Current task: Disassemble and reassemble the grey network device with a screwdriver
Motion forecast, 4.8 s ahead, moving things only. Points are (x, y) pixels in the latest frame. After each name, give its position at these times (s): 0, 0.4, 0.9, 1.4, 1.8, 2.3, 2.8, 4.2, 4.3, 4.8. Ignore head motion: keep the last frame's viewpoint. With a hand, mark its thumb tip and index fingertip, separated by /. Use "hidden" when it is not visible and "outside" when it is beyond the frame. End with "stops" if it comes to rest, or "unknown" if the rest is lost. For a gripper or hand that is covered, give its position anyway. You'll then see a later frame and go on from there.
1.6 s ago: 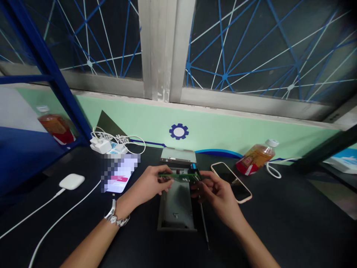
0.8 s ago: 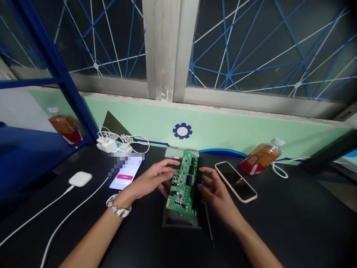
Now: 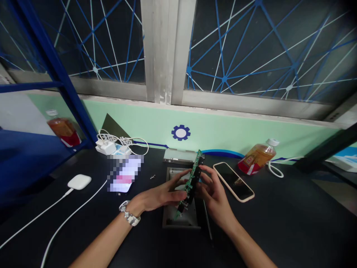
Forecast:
green circuit board: (191, 184) (188, 178) (189, 191) (192, 199) (191, 195) (190, 185) (188, 183) (191, 174) (192, 171) (190, 183)
left hand: (186, 196)/(192, 171) (191, 208)/(190, 165) (180, 201)/(186, 162) (180, 189)/(198, 174) (181, 185)/(175, 152) (187, 177)/(189, 169) (178, 178)/(182, 163) (179, 173)/(178, 172) (178, 173)/(179, 170) (179, 177)/(180, 160)
right hand: (199, 183)/(201, 169) (201, 182)/(201, 164) (199, 183)/(197, 198) (194, 199)/(198, 208) (193, 198)/(195, 201) (192, 192)/(196, 196) (201, 182)/(200, 186) (205, 177)/(204, 184) (208, 177)/(204, 183) (203, 183)/(202, 179)

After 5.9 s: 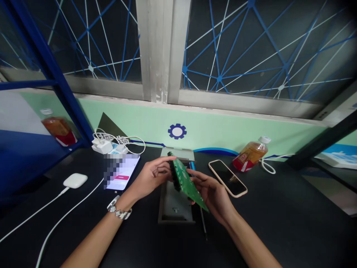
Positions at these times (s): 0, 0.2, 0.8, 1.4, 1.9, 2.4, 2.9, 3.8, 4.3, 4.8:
green circuit board: (186, 184) (189, 170) (183, 187) (192, 188) (189, 175) (184, 171) (182, 176) (190, 190) (191, 185) (189, 188)
left hand: (173, 174)/(176, 159) (172, 172)/(172, 168) (181, 178)/(180, 187) (172, 173)/(176, 161) (172, 176)/(173, 171) (172, 176)/(173, 171) (172, 176)/(175, 164) (181, 178)/(180, 165) (185, 183)/(187, 170) (183, 179)/(185, 170)
right hand: (201, 182)/(189, 172) (202, 180)/(190, 178) (188, 190)/(188, 182) (201, 175)/(199, 177) (206, 169)/(196, 175) (203, 180)/(206, 162) (193, 183)/(196, 177) (187, 187)/(186, 169) (204, 171)/(186, 177) (200, 181)/(186, 171)

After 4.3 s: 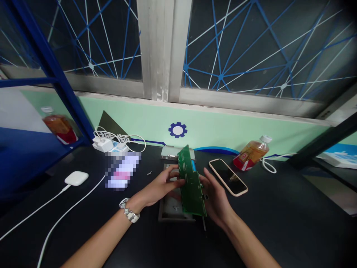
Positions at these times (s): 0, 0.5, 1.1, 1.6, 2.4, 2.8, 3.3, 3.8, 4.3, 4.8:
green circuit board: (191, 183) (189, 186) (181, 184) (191, 183) (195, 181) (183, 175) (188, 175) (186, 175) (189, 183) (189, 185)
left hand: (185, 182)/(187, 169) (183, 178)/(185, 168) (173, 172)/(176, 161) (179, 171)/(180, 160) (176, 175)/(185, 166) (178, 170)/(181, 160) (177, 169)/(179, 164) (182, 173)/(179, 168) (189, 187)/(182, 168) (169, 164)/(169, 164)
right hand: (204, 169)/(186, 175) (200, 179)/(187, 169) (192, 181)/(184, 169) (194, 189)/(184, 169) (211, 166)/(189, 180) (190, 196)/(186, 173) (198, 175)/(193, 178) (186, 186)/(193, 191) (189, 190)/(181, 183) (191, 187)/(197, 194)

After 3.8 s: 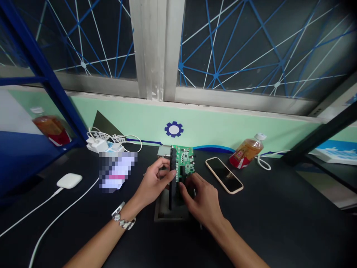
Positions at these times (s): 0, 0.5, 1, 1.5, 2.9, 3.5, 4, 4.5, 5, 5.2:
green circuit board: (181, 175) (184, 182) (184, 184) (183, 190) (177, 188) (174, 191) (175, 190) (174, 192) (172, 192) (171, 192)
left hand: (177, 172)/(173, 168) (183, 187)/(177, 168) (164, 163)/(164, 163) (169, 172)/(171, 167) (167, 181)/(171, 166) (165, 178)/(171, 166) (165, 180)/(170, 165) (162, 178)/(167, 162) (165, 180)/(167, 160) (165, 178)/(168, 161)
right hand: (181, 185)/(188, 190) (184, 190)/(176, 183) (187, 187)/(193, 193) (185, 194)/(188, 199) (175, 190)/(182, 193) (171, 179)/(178, 187) (173, 180)/(178, 185) (174, 182)/(179, 187) (171, 181)/(176, 185) (170, 183)/(173, 188)

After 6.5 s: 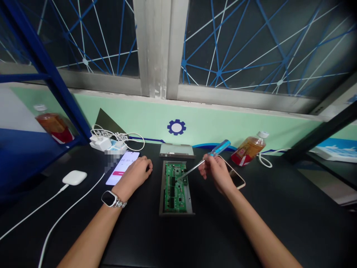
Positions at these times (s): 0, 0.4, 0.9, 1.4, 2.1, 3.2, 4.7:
blue-handled screwdriver: (206, 159) (209, 157) (211, 157) (211, 157) (210, 157) (214, 140) (174, 141)
small screw: hidden (166, 165) (171, 165) (171, 166) (171, 167) (180, 167) hidden
left hand: (151, 169)/(152, 170) (164, 165)/(165, 167) (170, 167)/(169, 167) (170, 167)/(170, 167) (171, 168)/(170, 168) (168, 174)/(175, 161) (175, 164)/(175, 160)
right hand: (205, 157)/(205, 161) (206, 154)/(206, 159) (209, 154)/(208, 158) (208, 154)/(208, 158) (208, 154)/(207, 158) (203, 141)/(197, 149) (168, 147)/(171, 157)

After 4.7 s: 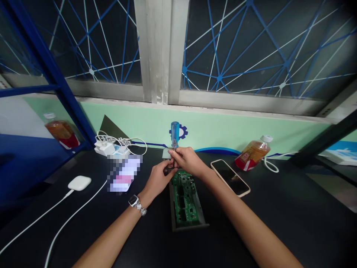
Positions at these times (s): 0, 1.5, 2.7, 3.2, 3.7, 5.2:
left hand: (177, 169)/(177, 165) (175, 176)/(178, 161) (177, 170)/(176, 165) (176, 165)/(179, 165) (179, 165)/(176, 165) (176, 164)/(179, 165)
right hand: (170, 153)/(173, 163) (174, 158)/(173, 162) (174, 158)/(177, 159) (172, 158)/(169, 153) (171, 156)/(171, 156) (171, 156)/(170, 152)

